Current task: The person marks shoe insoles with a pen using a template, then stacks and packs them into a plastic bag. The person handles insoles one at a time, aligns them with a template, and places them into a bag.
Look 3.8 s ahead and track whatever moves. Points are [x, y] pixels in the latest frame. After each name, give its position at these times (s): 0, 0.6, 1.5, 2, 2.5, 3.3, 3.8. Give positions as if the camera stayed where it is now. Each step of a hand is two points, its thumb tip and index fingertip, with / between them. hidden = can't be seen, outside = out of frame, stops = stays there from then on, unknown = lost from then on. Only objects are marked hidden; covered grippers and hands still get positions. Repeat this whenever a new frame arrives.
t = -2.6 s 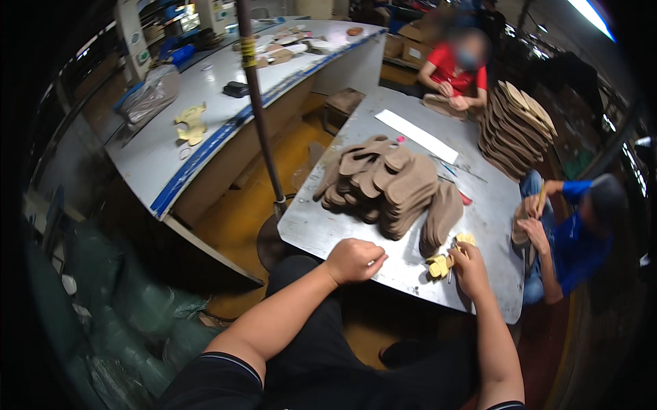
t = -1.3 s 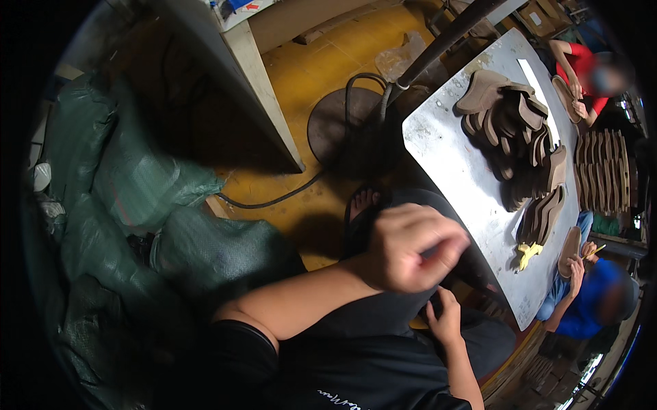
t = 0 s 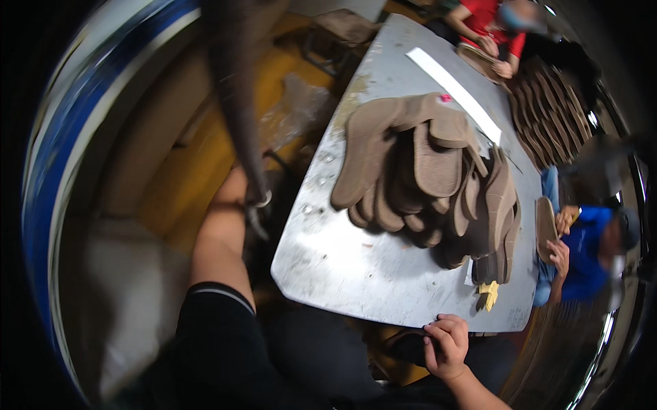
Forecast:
clear plastic bag: [294, 109] [294, 109] [266, 139] [224, 272] hidden [480, 393] [484, 409]
left hand: [264, 158]/[267, 148] [282, 162]/[275, 144] [226, 154]/[221, 160] [247, 288]/[244, 297] unknown
right hand: [426, 338]/[428, 330] [408, 330]/[413, 323] [435, 361]/[437, 359] [438, 377]/[442, 378] outside [486, 385]/[496, 370] outside

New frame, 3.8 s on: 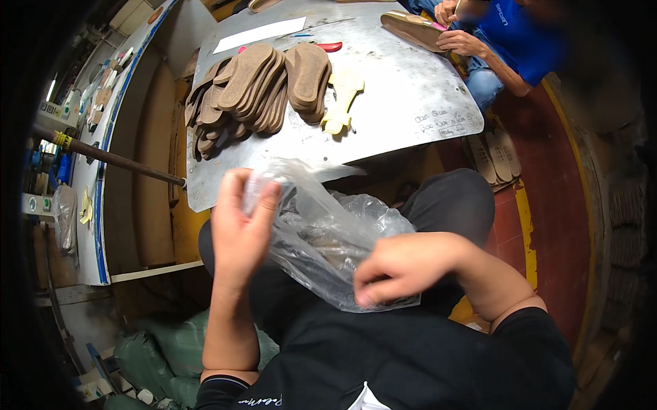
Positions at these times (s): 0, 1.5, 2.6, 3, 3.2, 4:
clear plastic bag: [331, 236] [353, 221] [307, 222] [327, 223] [321, 224] [322, 217]
thick stack of brown insoles: [307, 80] [307, 80] [307, 80] [307, 80] [308, 76] [323, 77]
left hand: [270, 184]/[259, 182] [302, 221]/[303, 211] [319, 212]/[317, 206] [332, 213]/[332, 209] [327, 215]/[326, 211] [334, 215]/[334, 210]
right hand: [358, 297]/[354, 277] [384, 220]/[383, 200] [341, 178]/[342, 175] [309, 96]/[335, 77] [293, 95]/[328, 68] [306, 73]/[343, 68]

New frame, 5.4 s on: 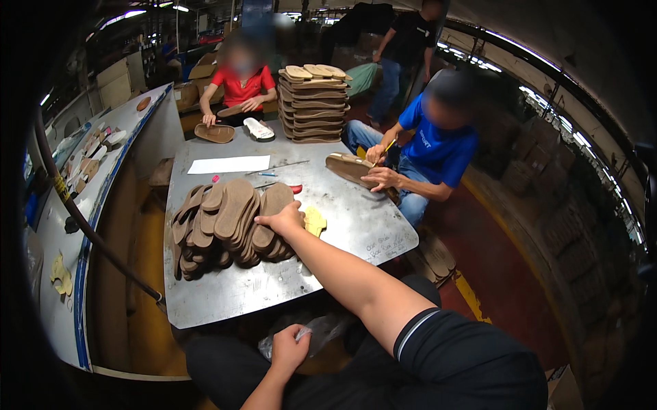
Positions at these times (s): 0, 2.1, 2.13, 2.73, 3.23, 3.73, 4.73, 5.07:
thick stack of brown insoles: [273, 217] [314, 320] stops
left hand: [307, 332]/[305, 331] [324, 321]/[296, 303] [323, 323]/[295, 304] [304, 325]/[291, 302] [321, 327]/[289, 303] [327, 330]/[292, 304] [334, 326]/[292, 304] [326, 324]/[290, 305]
right hand: [255, 220]/[294, 205] [343, 293]/[319, 306] [341, 294]/[310, 304] [348, 283]/[303, 293] [347, 284]/[298, 295] [343, 287]/[300, 294] unknown

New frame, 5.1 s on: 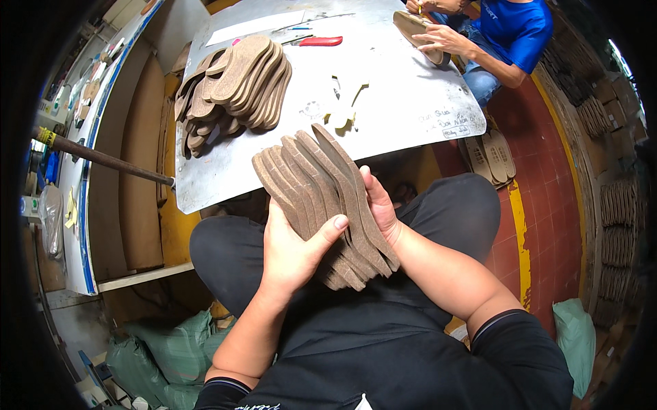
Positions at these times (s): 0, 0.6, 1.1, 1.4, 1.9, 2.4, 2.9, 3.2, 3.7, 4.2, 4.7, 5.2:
clear plastic bag: hidden hidden hidden hidden hidden [306, 225] [295, 229] [305, 226] [321, 234] [339, 232] [319, 226] [319, 216]
thick stack of brown insoles: [327, 205] [334, 204] [332, 204] [331, 203] [329, 205] [364, 196] [367, 233] [376, 250] [345, 233] [353, 211] [333, 224] [328, 226]
left hand: [341, 217]/[302, 182] [308, 216]/[302, 181] [328, 219]/[303, 180] [340, 220]/[305, 182] [354, 224]/[303, 180] [294, 215]/[272, 192] [287, 211]/[291, 208] [251, 207]/[262, 198] [327, 277]/[338, 263] [295, 225]/[286, 236] [264, 212]/[281, 220] [261, 216]/[280, 227]
right hand: [365, 165]/[319, 173] [375, 162]/[321, 169] [374, 163]/[321, 170] [374, 163]/[321, 168] [366, 166]/[322, 174] [406, 156]/[414, 181] [356, 192]/[328, 203] [343, 224]/[340, 232] [350, 188]/[332, 195] [367, 183]/[372, 188] [343, 204]/[351, 214] [342, 197]/[338, 205]

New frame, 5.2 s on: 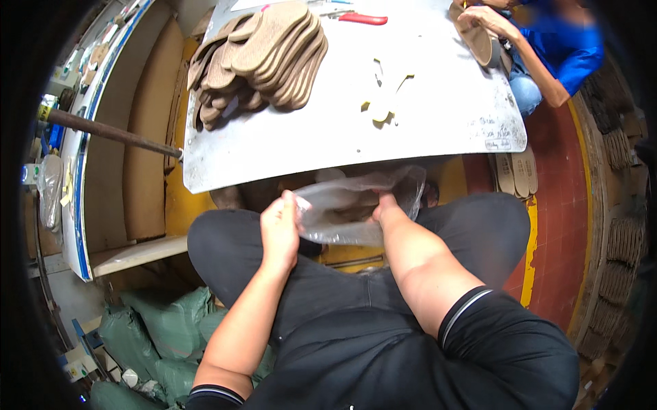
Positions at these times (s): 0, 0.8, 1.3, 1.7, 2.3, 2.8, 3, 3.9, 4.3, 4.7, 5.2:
clear plastic bag: [351, 205] [368, 220] [359, 211] [361, 211] [351, 219] [348, 218] [346, 223] [353, 206] [372, 214] [351, 209] [369, 210]
single brown insole: [269, 36] [269, 36] [295, 35] [364, 57] [361, 196] [358, 164] [346, 188] hidden hidden hidden hidden
left hand: [287, 193]/[305, 208] [339, 193]/[344, 200] [335, 191]/[340, 198] [346, 192]/[352, 196] [314, 183]/[325, 176] [321, 183]/[332, 178] [318, 181]/[328, 177] [309, 178]/[316, 173] [350, 184]/[325, 168] [344, 210]/[341, 201] [352, 187]/[355, 181]
right hand: [372, 182]/[366, 188] [328, 197]/[356, 201] [283, 23]/[312, 27] [388, 55]/[365, 38] [360, 208]/[350, 197] [363, 185]/[359, 178] [357, 199]/[347, 191] [388, 211]/[383, 183] [396, 248]/[400, 243] [354, 220]/[355, 216] [350, 245]/[360, 241]

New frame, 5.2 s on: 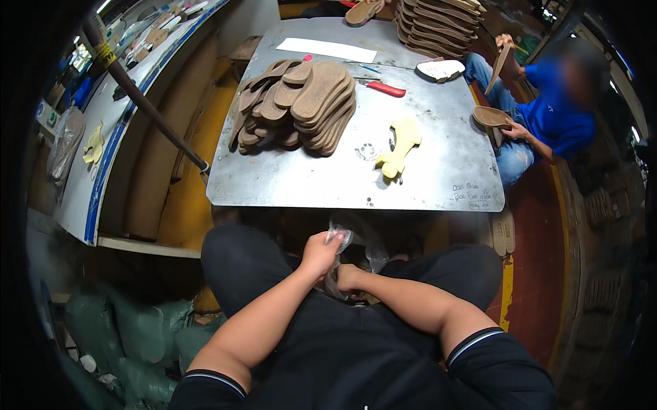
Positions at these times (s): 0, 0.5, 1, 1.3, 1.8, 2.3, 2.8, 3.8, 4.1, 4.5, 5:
clear plastic bag: [355, 256] [351, 264] [340, 290] [340, 285] [351, 284] [347, 283] [362, 262] [355, 263] [355, 264] [355, 265] [351, 278]
smaller stack of brown insoles: [322, 97] [322, 97] [341, 92] [337, 93] [354, 93] [342, 97] [375, 97] [426, 155] [430, 153] [433, 152] [394, 244]
left hand: [344, 234]/[347, 230] [350, 247]/[350, 246] [360, 251]/[361, 237] [346, 251]/[346, 252] [357, 258]/[357, 257] [359, 258]/[357, 255] [358, 252]/[356, 249] [344, 248]/[341, 246] [342, 246]/[339, 246] [343, 243]/[339, 245] [324, 228]/[335, 231]
right hand: [334, 288]/[343, 285] [356, 284]/[367, 273] [302, 120]/[308, 97] [304, 135]/[310, 101] [324, 131]/[338, 102] [316, 118]/[365, 96] [354, 114]/[381, 89] [398, 217]/[414, 146] [399, 216]/[415, 145] [399, 213]/[418, 148] [429, 286]/[389, 219]

